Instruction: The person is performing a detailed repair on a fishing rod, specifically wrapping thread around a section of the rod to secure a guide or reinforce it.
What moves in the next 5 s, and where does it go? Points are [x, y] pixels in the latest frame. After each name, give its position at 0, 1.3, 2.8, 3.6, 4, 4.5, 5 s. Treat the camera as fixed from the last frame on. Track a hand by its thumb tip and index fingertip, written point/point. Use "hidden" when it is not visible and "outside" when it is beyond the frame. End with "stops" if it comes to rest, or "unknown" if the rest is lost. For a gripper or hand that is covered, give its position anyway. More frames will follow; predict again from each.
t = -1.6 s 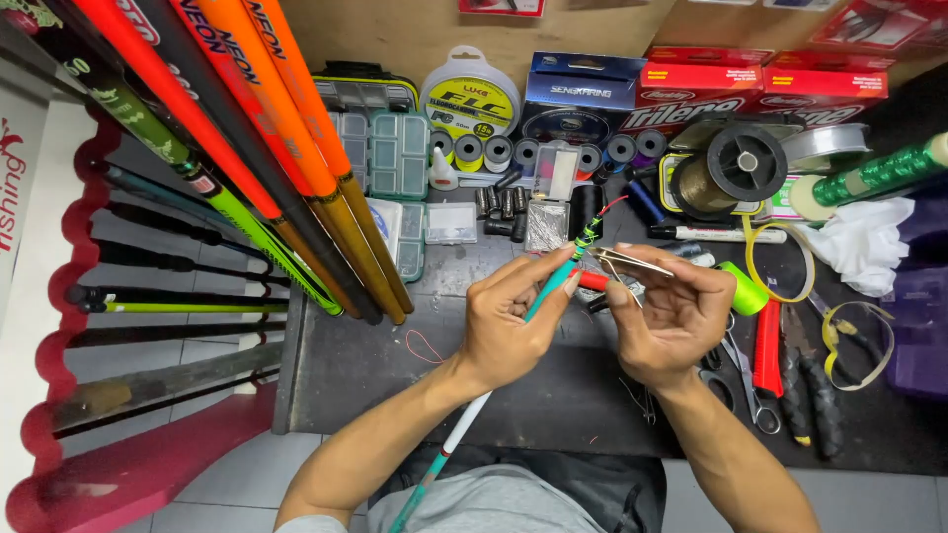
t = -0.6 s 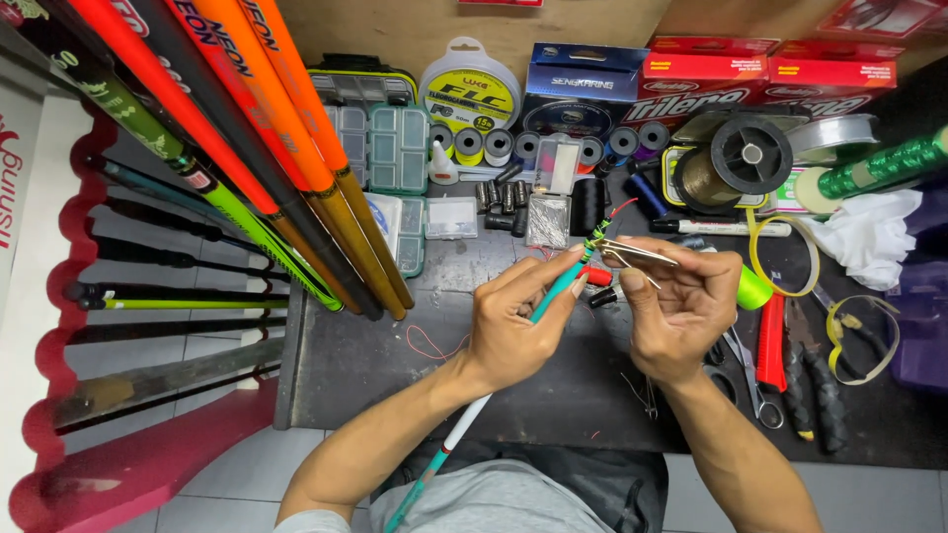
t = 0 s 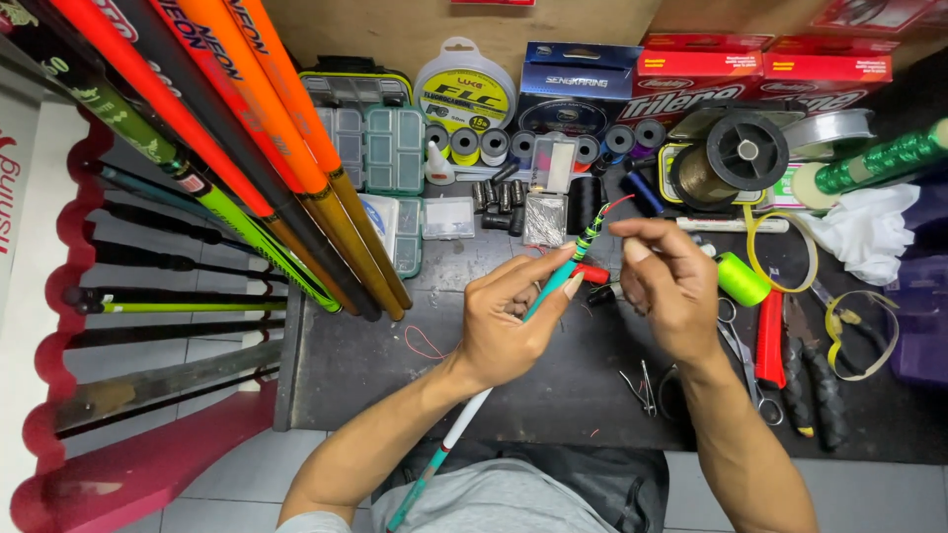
teal and white fishing rod: [547, 292] [551, 308] [557, 313] [553, 315] [554, 316] [547, 305] [533, 285]
left hand: [569, 282]/[570, 247] [575, 299]/[575, 264] [584, 301]/[587, 268] [581, 295]/[592, 267] [582, 296]/[593, 269] [574, 287]/[583, 259] [552, 268]/[555, 237]
right hand: [638, 248]/[619, 226] [603, 271]/[574, 251] [605, 277]/[578, 267] [601, 272]/[576, 259] [599, 271]/[573, 262] [672, 242]/[615, 206] [581, 329]/[581, 318]

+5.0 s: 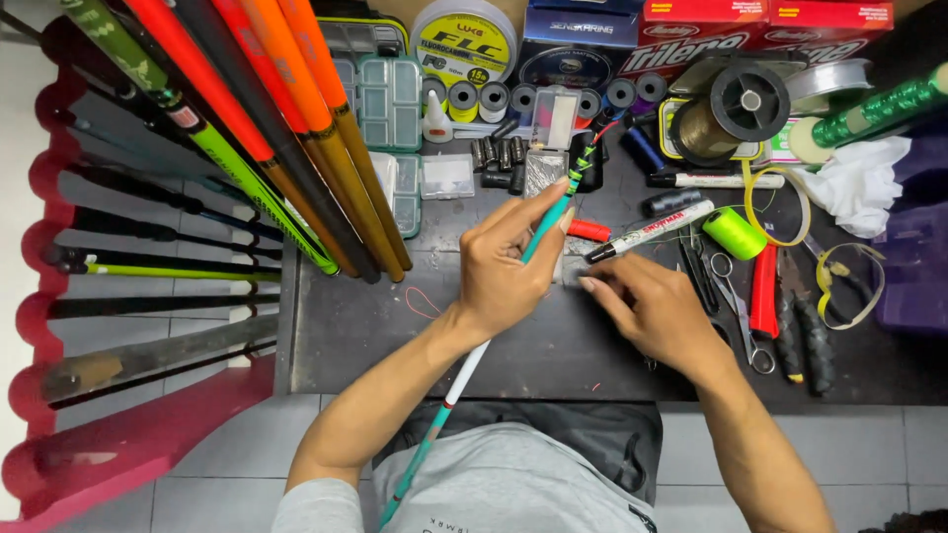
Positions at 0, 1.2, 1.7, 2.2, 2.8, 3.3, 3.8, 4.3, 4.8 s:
teal and white fishing rod: [541, 234] [514, 189] [522, 190] stops
thin red thread loop: [422, 302] hidden [557, 328] [548, 322] [582, 289] [581, 317] [581, 317] [585, 316] [582, 338]
left hand: [559, 217]/[564, 182] [533, 194]/[521, 147] [539, 199]/[527, 153] stops
right hand: [584, 284]/[583, 272] [470, 333]/[484, 320] [596, 343]/[607, 335] [582, 330]/[583, 315] [627, 276]/[632, 280] [688, 218]/[707, 186] [617, 261]/[619, 255] [606, 261]/[616, 263] [621, 348]/[621, 348]

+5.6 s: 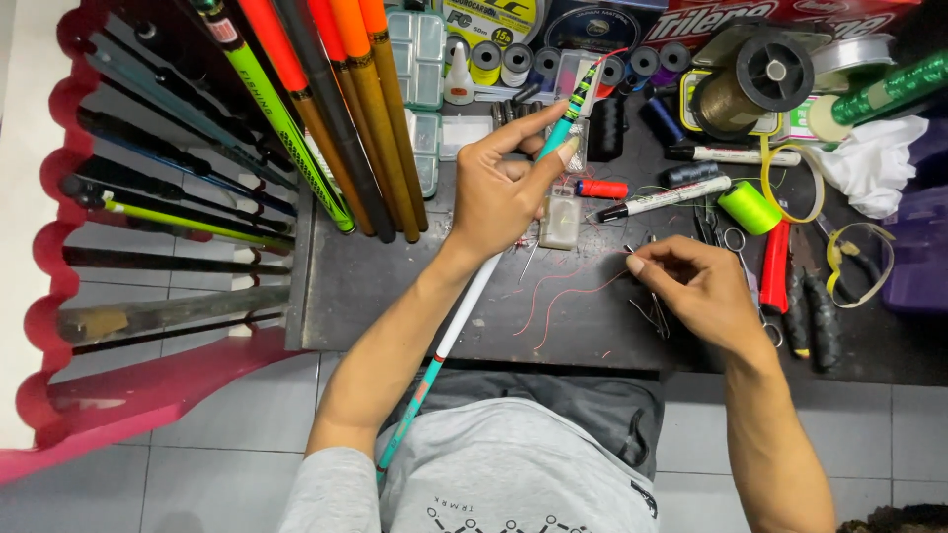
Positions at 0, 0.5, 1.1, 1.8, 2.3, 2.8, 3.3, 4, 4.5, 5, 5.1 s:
teal and white fishing rod: [552, 142] [553, 141] [561, 142] [696, 180] [735, 170] [763, 100] [739, 100] [723, 90] [724, 86] [729, 70] [727, 67]
thin red thread loop: [575, 295] [594, 274] [721, 177] outside outside outside [868, 58] [876, 18] hidden hidden hidden
left hand: [570, 150]/[562, 104] [570, 151]/[562, 105] [579, 152]/[572, 101] [742, 139]/[803, 77] [782, 130]/[854, 65] [834, 186]/[831, 20] [821, 164]/[807, 21] [723, 81]/[787, 9] [790, 115]/[792, 8] [723, 66]/outside [729, 67]/outside
right hand: [632, 263]/[633, 267] [657, 239]/[651, 231] [811, 139]/[806, 145] outside [708, 13]/outside [746, 68]/[725, 75] [771, 107]/[773, 97] [759, 100]/[765, 83] [768, 85]/[778, 66] [774, 90]/[777, 71] [774, 85]/[777, 81]

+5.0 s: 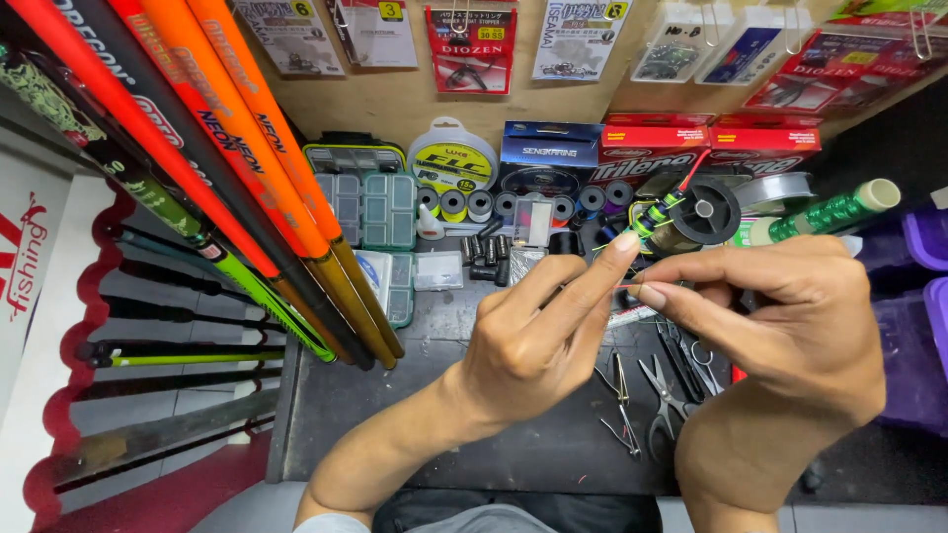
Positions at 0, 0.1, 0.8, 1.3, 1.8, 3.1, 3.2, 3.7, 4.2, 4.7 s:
teal and white fishing rod: [600, 284] [598, 282] [600, 274] [593, 281] [596, 288] [525, 296] [497, 306] [491, 256] [516, 273] [507, 260]
thin red thread loop: hidden hidden hidden hidden hidden [570, 275] [565, 280] [541, 301] [521, 320] [563, 211]
left hand: [603, 271]/[623, 242] [608, 272]/[624, 243] [600, 263]/[628, 233] [609, 277]/[639, 243] [610, 286]/[639, 255] [551, 285]/[543, 248] [538, 284]/[529, 243] [524, 257]/[518, 181] [529, 252]/[568, 269] [545, 264]/[512, 244]
right hand: [648, 289]/[650, 273] [648, 285]/[653, 279] [671, 219]/[679, 231] [662, 217]/[673, 233] [658, 219]/[666, 222] [672, 288]/[726, 336] [686, 277]/[738, 326] [661, 236]/[720, 290] [648, 237]/[709, 293] [646, 261]/[703, 315]

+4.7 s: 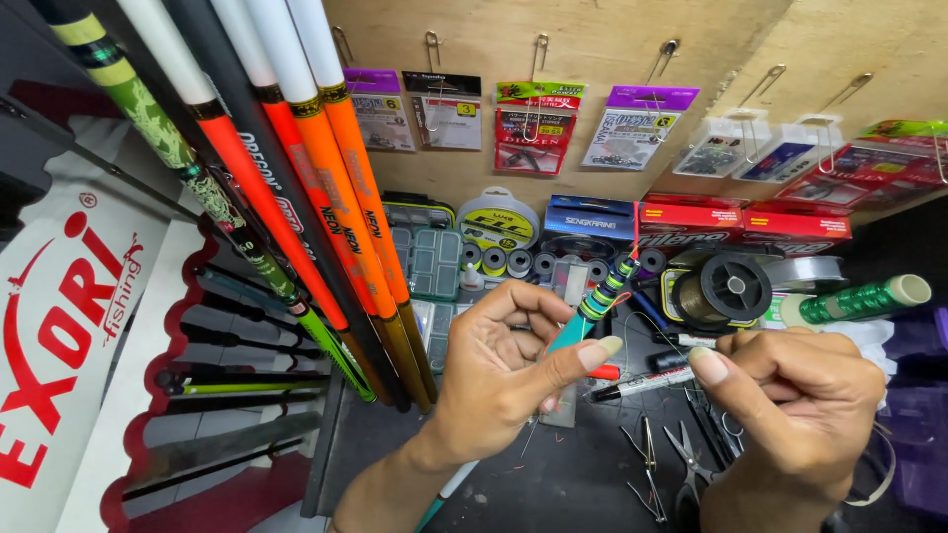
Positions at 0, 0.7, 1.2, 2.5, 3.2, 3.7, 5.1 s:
teal and white fishing rod: [564, 342] [573, 347] [588, 363] [593, 352] [599, 360] [574, 363] [591, 363]
thin red thread loop: [618, 303] [590, 325] [645, 328] [621, 304] [655, 333] hidden [606, 347]
left hand: [600, 351]/[567, 326] [606, 363]/[577, 345] [630, 384]/[594, 350] [618, 366]/[619, 307] [617, 375]/[617, 366] [624, 373]/[586, 342] [615, 381]/[610, 348]

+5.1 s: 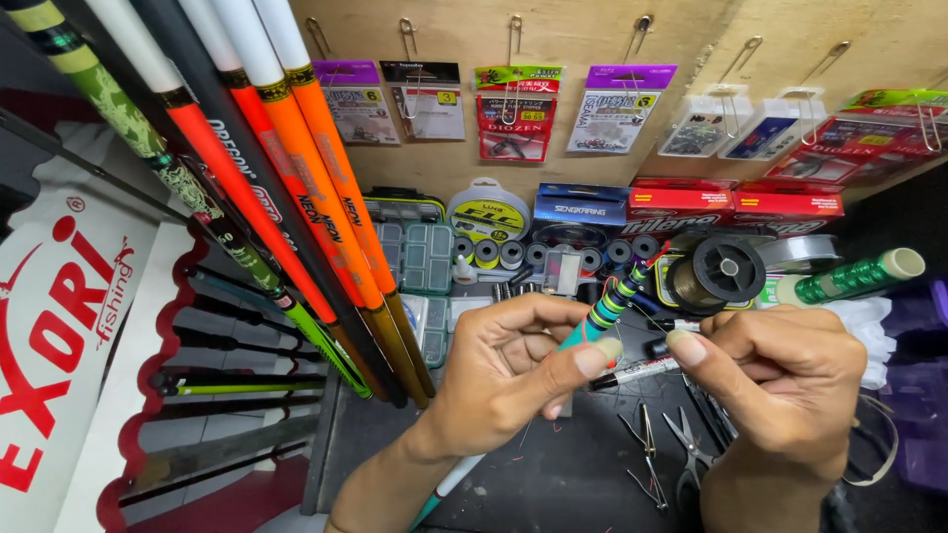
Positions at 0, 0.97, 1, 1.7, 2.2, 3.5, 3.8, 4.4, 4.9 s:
teal and white fishing rod: [575, 342] [563, 341] [562, 341] [590, 345] [599, 367] [582, 363] [560, 367] [567, 345] [573, 351]
thin red thread loop: [590, 326] [617, 304] [617, 304] [603, 335] [639, 320] [594, 354] [533, 422] [578, 330] [535, 415]
left hand: [599, 358]/[594, 327] [603, 365]/[568, 328] [604, 363]/[563, 331] [609, 363]/[604, 346] [624, 385]/[621, 361] [623, 383]/[593, 347] [583, 345]/[615, 346] [587, 359]/[586, 333] [591, 360]/[588, 354]
right hand: [669, 332]/[722, 389] [670, 329]/[721, 389] [670, 330]/[722, 389] [668, 333]/[709, 383] [688, 319]/[677, 331] [662, 347]/[661, 343] [672, 338]/[669, 338] [682, 330]/[684, 330] [673, 338]/[670, 336]

